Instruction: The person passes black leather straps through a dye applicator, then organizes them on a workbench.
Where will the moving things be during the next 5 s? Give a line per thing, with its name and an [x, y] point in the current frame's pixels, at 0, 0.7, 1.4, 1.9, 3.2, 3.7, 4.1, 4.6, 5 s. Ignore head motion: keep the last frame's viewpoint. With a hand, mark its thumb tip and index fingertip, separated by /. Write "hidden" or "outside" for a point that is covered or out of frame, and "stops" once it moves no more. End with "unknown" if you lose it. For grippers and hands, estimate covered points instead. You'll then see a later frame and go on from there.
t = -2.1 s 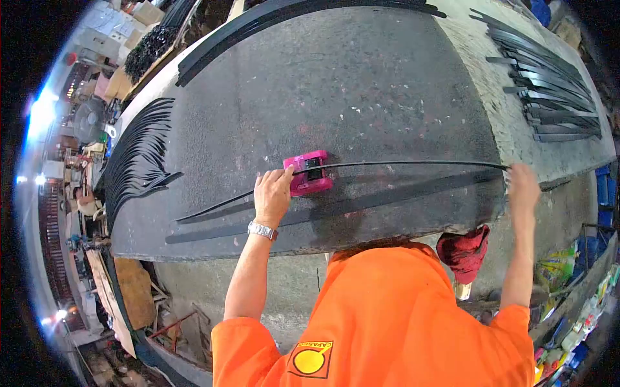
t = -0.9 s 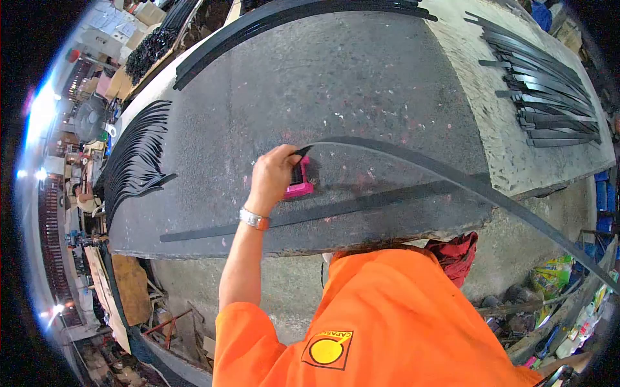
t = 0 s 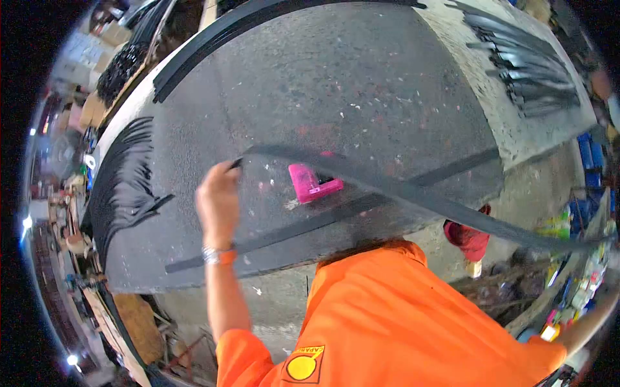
black leather strap: [333, 207] [173, 228] [237, 203] [326, 168] hidden [430, 138] [420, 118] [345, 105] [318, 99]

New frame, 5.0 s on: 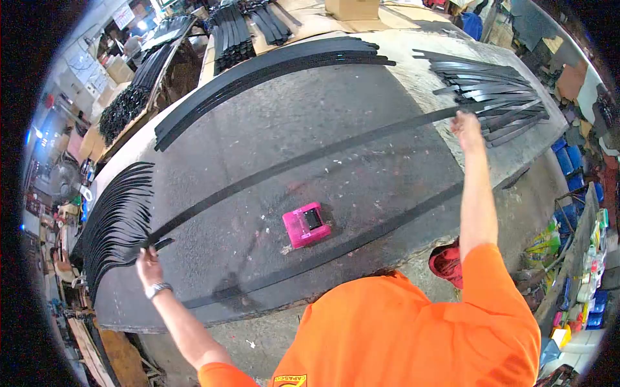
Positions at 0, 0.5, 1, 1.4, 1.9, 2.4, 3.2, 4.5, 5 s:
black leather strap: [305, 158] [294, 161] [294, 161] [294, 161] [323, 157] [314, 164] [315, 161] hidden hidden
left hand: [141, 249]/[143, 247] [193, 274]/[189, 271] [219, 266]/[204, 265] [213, 266]/[205, 265] [214, 241]/[200, 231] [205, 253]/[197, 235] [207, 252]/[199, 234] unknown
right hand: [459, 112]/[459, 113] [425, 171]/[427, 165] [400, 198]/[404, 187] [370, 209]/[375, 202] [403, 172]/[406, 157] [384, 161]/[402, 144] [353, 155]/[367, 136] unknown

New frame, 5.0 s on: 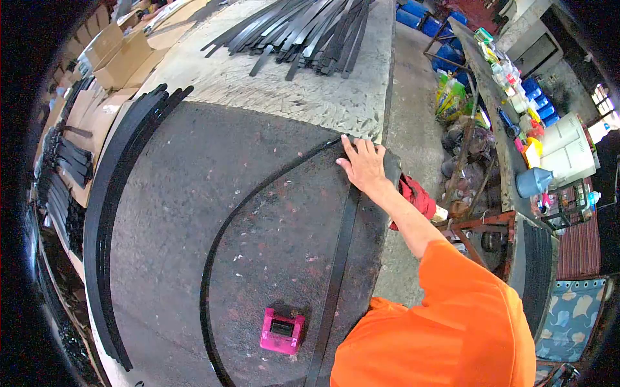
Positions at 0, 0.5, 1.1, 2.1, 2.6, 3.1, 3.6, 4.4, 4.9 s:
black leather strap: hidden hidden [161, 265] [114, 218] [111, 242] stops

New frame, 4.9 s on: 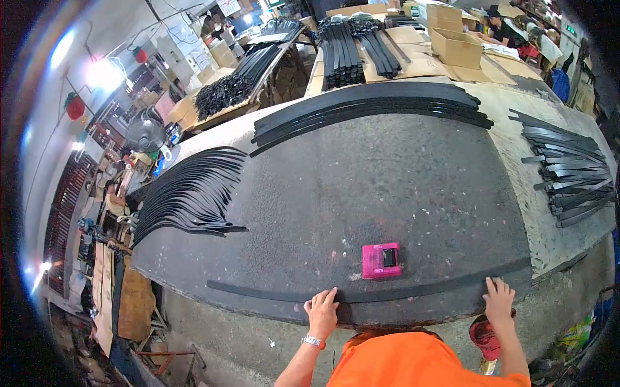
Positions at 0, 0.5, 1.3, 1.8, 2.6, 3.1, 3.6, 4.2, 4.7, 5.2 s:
black leather strap: [389, 294] [385, 304] [536, 170] [507, 172] [444, 180] [369, 174] [324, 242] [279, 281] [274, 266] [304, 263]
left hand: [338, 306]/[336, 292] [290, 306]/[288, 301] [108, 140]/[105, 107] [108, 149]/[101, 124] [99, 154]/[91, 145] [95, 172]/[91, 169] [152, 228]/[153, 221] [254, 263]/[254, 250] [317, 265]/[329, 257] [352, 263]/[365, 254]
right hand: [485, 298]/[490, 278] [504, 284]/[505, 277] [469, 257]/[471, 249] [396, 255]/[394, 251] [399, 257]/[401, 254] [391, 258]/[387, 250] [457, 277]/[455, 271] [385, 294]/[385, 290] [344, 267]/[343, 262] [374, 263]/[374, 259]

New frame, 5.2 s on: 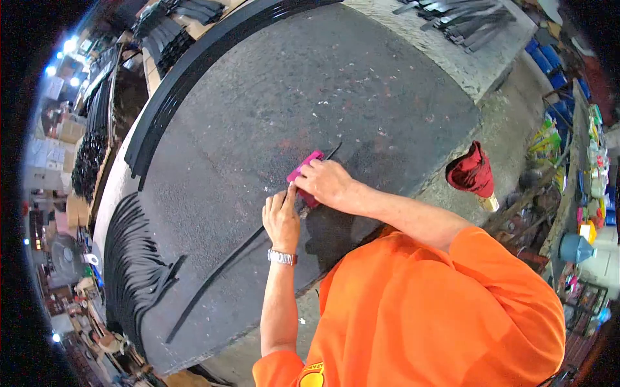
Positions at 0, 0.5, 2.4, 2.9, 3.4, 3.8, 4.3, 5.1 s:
black leather strap: [247, 243] [307, 175] hidden hidden [390, 132] [191, 242] [196, 271] [280, 198]
left hand: [289, 204]/[292, 184] [305, 184]/[301, 173] unknown
right hand: [308, 186]/[305, 182] [418, 108]/[417, 106] unknown

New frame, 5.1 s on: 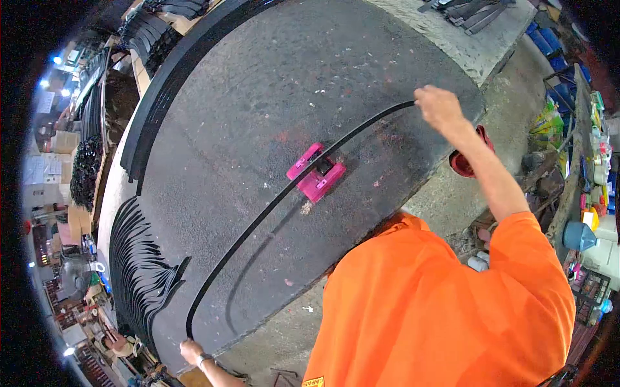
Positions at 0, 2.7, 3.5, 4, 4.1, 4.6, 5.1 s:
black leather strap: [281, 195] hidden [282, 109] [282, 109] [282, 109] [292, 93] [283, 92]

